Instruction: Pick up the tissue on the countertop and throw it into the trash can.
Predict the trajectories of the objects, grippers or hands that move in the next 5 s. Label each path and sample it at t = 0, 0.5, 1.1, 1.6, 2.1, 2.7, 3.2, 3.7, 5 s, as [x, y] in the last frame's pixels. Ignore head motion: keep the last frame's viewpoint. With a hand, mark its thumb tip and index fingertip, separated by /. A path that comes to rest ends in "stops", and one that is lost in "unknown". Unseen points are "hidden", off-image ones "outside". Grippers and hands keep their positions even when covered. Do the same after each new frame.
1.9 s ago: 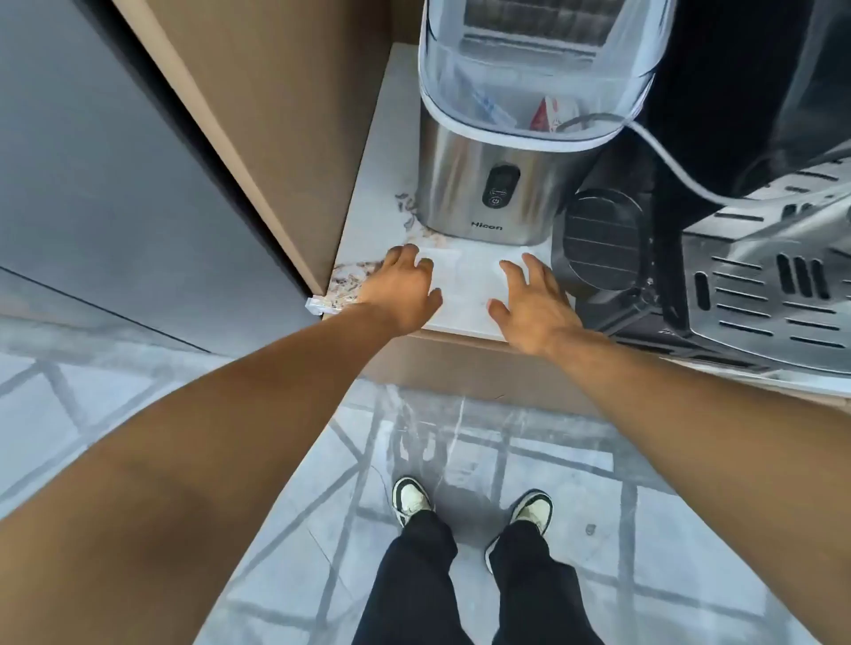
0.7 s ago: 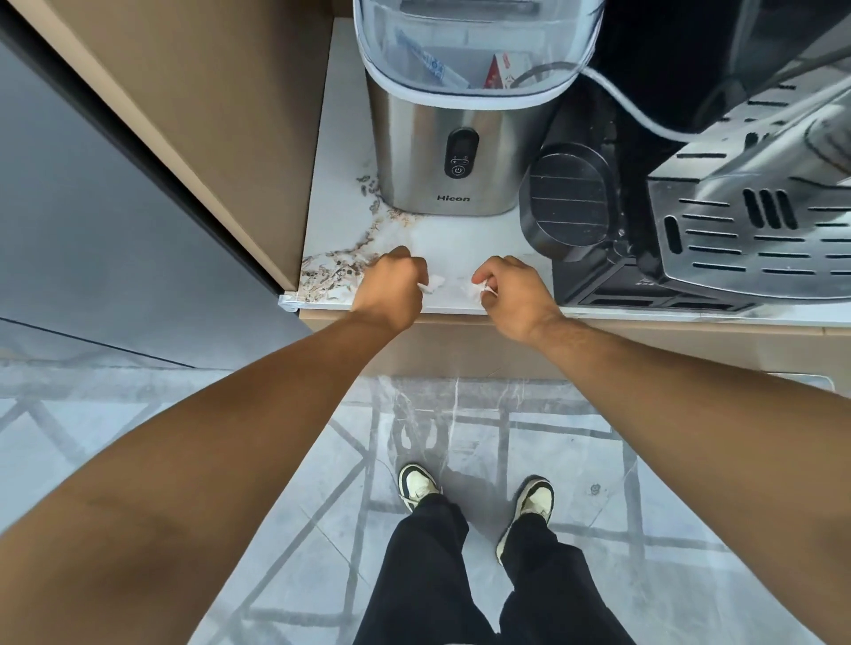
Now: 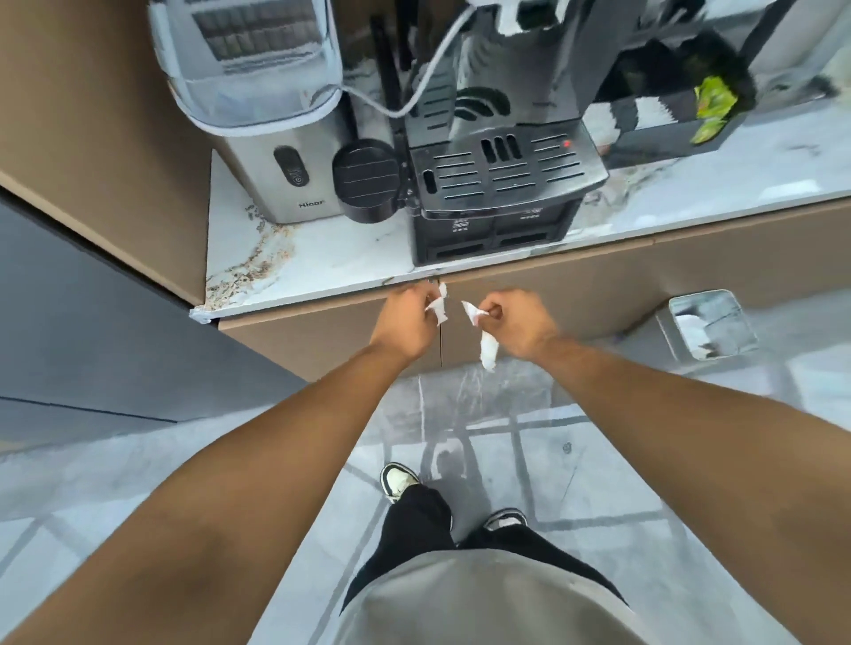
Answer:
small white tissue piece: [437, 305] [682, 353] [820, 335] [845, 281] [802, 279] [738, 323] [716, 322] [702, 317] hidden
small white tissue piece: [483, 332] [726, 392] outside outside outside [766, 329] [730, 332] [720, 320] hidden
left hand: [432, 314]/[443, 301] [662, 352]/[675, 357] [811, 329]/[812, 335] [823, 277]/[841, 276] [788, 278]/[794, 271] [727, 320]/[730, 317] [705, 322]/[708, 316] [708, 322]/[689, 313] outside/[836, 182]
right hand: [487, 318]/[487, 324] [728, 375]/[723, 378] outside outside outside [766, 318]/[764, 316] [734, 321]/[728, 319] [730, 321]/[726, 316] outside

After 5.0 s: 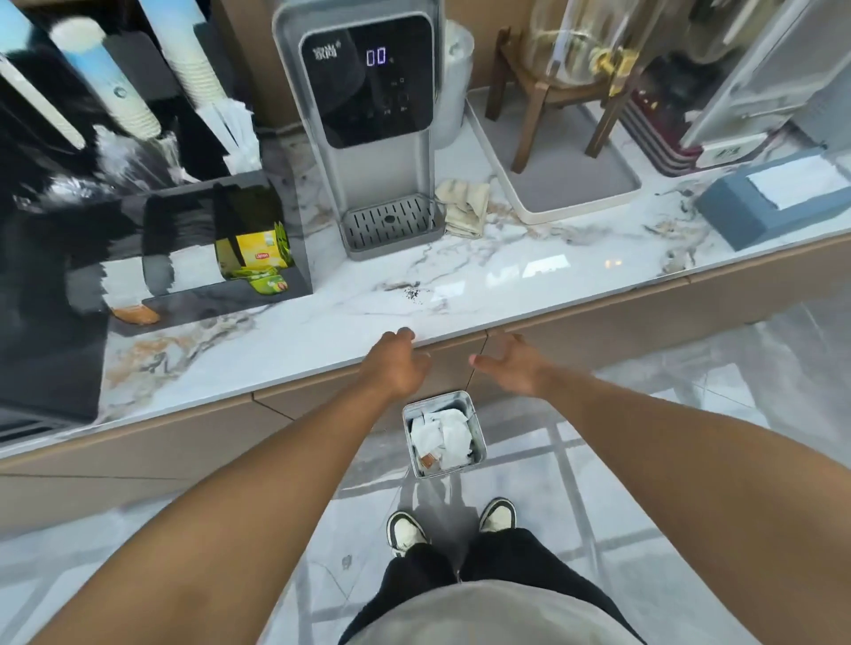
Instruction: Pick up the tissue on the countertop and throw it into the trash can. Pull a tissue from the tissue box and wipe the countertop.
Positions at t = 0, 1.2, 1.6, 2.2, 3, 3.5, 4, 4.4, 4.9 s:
white rectangular tissue sheet: [798, 181] [798, 181] [798, 181] [798, 181] [783, 188] [787, 187] [788, 180] [733, 200] [620, 275]
left hand: [425, 351]/[409, 334] [829, 236]/[796, 206] [845, 215]/[815, 196] [799, 176]/[770, 166] [769, 178]/[754, 175] [767, 171]/[760, 180] [761, 166]/[756, 178] [712, 191]/[702, 201] [591, 280]/[583, 288]
right hand: [469, 353]/[495, 329] outside outside outside [827, 169]/[808, 154] [833, 161]/[819, 167] [825, 155]/[819, 161] [764, 168]/[753, 173] [648, 230]/[639, 235]

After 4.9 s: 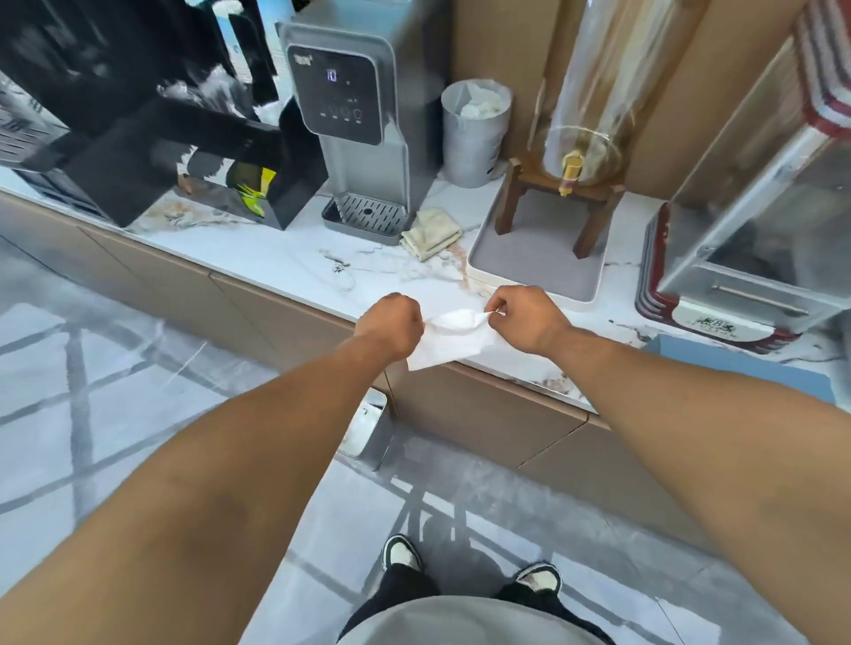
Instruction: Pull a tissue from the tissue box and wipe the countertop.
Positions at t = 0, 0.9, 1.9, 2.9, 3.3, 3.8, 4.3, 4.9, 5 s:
white rectangular tissue sheet: [453, 338] [324, 278] [320, 240] [351, 246] [344, 249] [337, 246] [324, 260] [320, 278] [325, 256]
left hand: [413, 319]/[413, 326] [279, 263]/[287, 273] [298, 236]/[308, 235] [308, 251]/[319, 230] [305, 245]/[319, 228] stops
right hand: [495, 314]/[488, 314] [359, 255]/[350, 252] [332, 231]/[340, 239] [363, 242]/[364, 240] [355, 249]/[357, 253] [350, 240]/[351, 240] [338, 246]/[337, 247] [330, 258]/[324, 259] [338, 244]/[333, 243]

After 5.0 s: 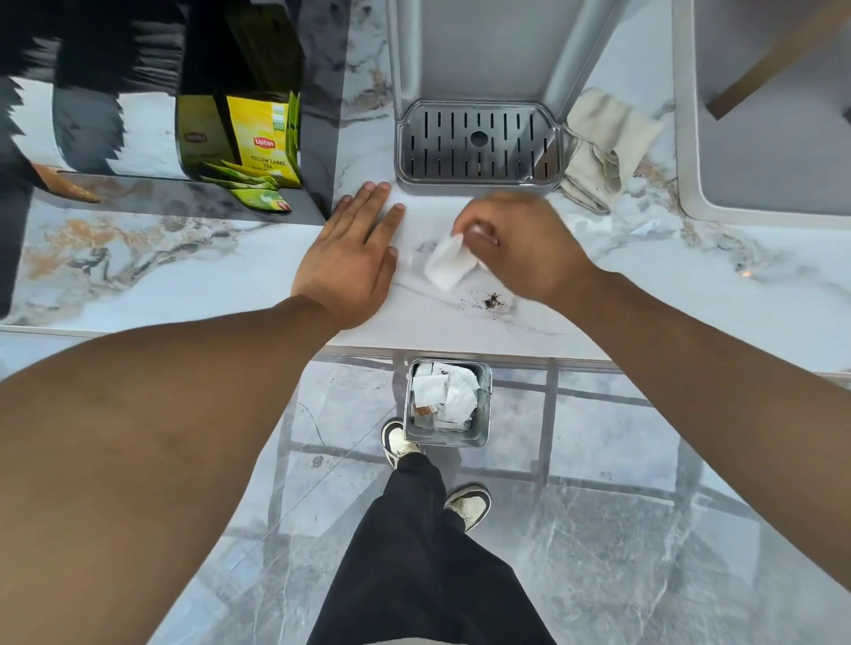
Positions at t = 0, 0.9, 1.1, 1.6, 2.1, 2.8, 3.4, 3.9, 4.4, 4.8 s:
white rectangular tissue sheet: [449, 262] [517, 252] [475, 298] [456, 248] [448, 367] [434, 357] [439, 363] [484, 349] [510, 209] [528, 213]
right hand: [473, 234]/[458, 234] [543, 270]/[543, 265] [504, 310]/[504, 307] [491, 238]/[482, 235] [480, 330]/[472, 328] [459, 332]/[449, 329] [470, 349]/[458, 342] [513, 349]/[504, 346] [548, 219]/[540, 213] [567, 216]/[559, 214]

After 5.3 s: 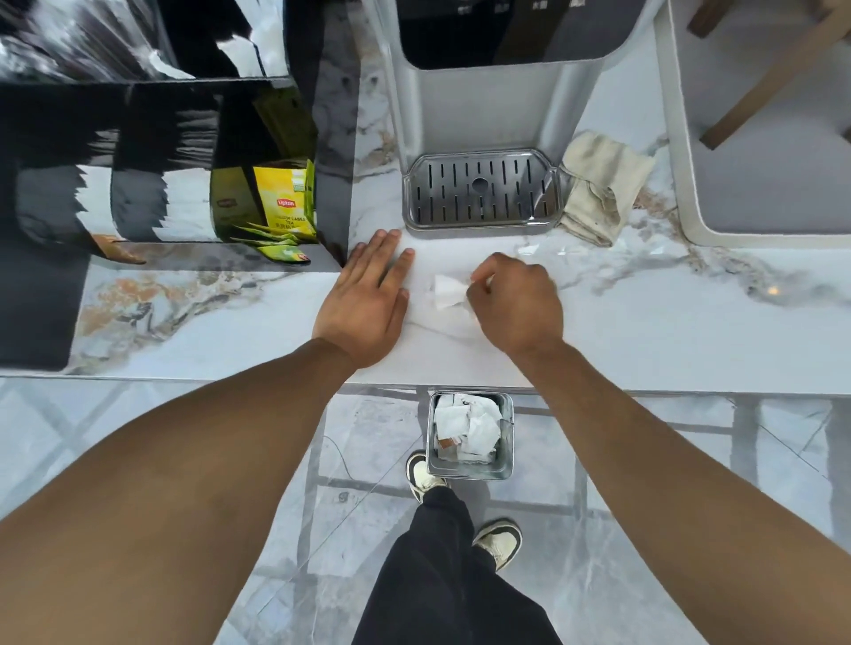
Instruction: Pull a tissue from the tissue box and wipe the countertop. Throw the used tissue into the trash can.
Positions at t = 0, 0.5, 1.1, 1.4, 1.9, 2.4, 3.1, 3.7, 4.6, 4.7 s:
white rectangular tissue sheet: [451, 293] [423, 401] [425, 397] [539, 258] [589, 279] [439, 274] [466, 407] [440, 414] [474, 382] [482, 382]
left hand: [402, 285]/[402, 248] [397, 287]/[401, 249] [398, 288]/[402, 249] [404, 296]/[401, 251] [410, 301]/[401, 251] [423, 305]/[402, 251] [412, 298]/[401, 250] [406, 293]/[401, 252] [438, 364]/[433, 388] [432, 372]/[431, 394]
right hand: [484, 276]/[477, 275] [444, 374]/[439, 373] [456, 384]/[451, 383] [571, 280]/[570, 278] [626, 289]/[622, 285] [461, 274]/[457, 272] [481, 371]/[471, 377] [472, 415]/[467, 414] [505, 369]/[504, 346] [524, 383]/[523, 352]

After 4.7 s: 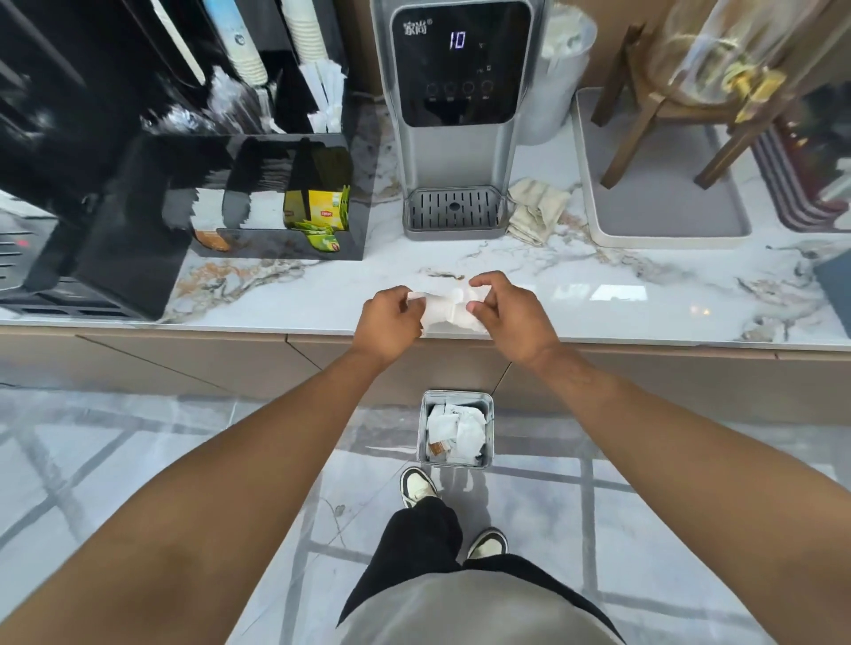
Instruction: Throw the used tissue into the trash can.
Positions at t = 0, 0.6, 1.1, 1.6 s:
white rectangular tissue sheet: [447, 307] [448, 410] [465, 432] [456, 440]
left hand: [415, 301]/[414, 319] [403, 402]/[409, 413] [425, 429]/[426, 428] [426, 437]/[421, 432]
right hand: [471, 303]/[472, 287] [486, 406]/[491, 409] [498, 435]/[498, 429] [485, 444]/[485, 435]

